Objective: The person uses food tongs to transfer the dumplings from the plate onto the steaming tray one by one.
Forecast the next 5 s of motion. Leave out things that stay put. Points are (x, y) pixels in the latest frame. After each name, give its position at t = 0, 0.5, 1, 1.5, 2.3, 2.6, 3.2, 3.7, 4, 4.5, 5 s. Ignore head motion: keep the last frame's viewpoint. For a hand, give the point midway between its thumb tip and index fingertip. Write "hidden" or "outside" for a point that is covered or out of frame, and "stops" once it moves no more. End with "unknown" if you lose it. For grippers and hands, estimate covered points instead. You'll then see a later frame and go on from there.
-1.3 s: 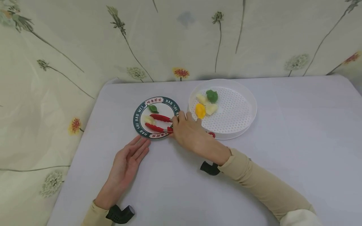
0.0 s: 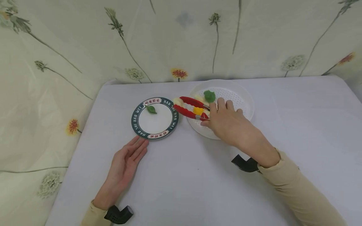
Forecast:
red food tongs: (203, 112) (224, 105) (243, 102) (242, 105) (239, 101) (224, 105) (195, 113) (179, 116) (173, 115) (169, 115) (169, 116)
pale cream dumpling: (178, 102) (199, 94) (219, 90) (219, 96) hidden hidden (219, 97) stops
right hand: (215, 120) (235, 114) (253, 110) (251, 112) (248, 110) (234, 113) (207, 117) (191, 120) (185, 119) (180, 119) (179, 118)

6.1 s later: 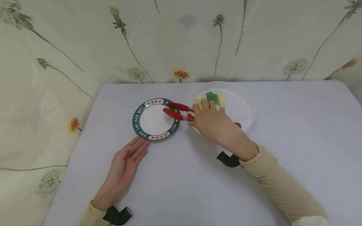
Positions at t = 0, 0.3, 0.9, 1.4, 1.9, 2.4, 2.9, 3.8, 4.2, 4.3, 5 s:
red food tongs: (189, 114) (195, 114) (182, 119) (179, 120) (180, 120) (197, 116) (223, 115) (249, 120) (247, 121) (247, 121) (235, 119)
green dumpling: (171, 109) (161, 114) (161, 114) (160, 115) (162, 116) (175, 110) (198, 106) (225, 111) (224, 111) stops
right hand: (200, 118) (206, 119) (194, 123) (190, 123) (191, 123) (208, 121) (234, 123) (258, 127) (257, 128) (257, 129) (244, 126)

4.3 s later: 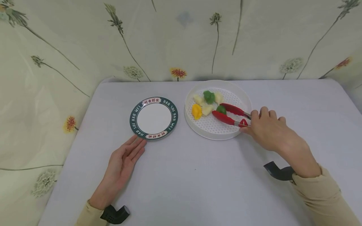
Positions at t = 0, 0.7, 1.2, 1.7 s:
red food tongs: (244, 120) (232, 117) (191, 124) hidden
right hand: (254, 127) (241, 124) (204, 130) unknown

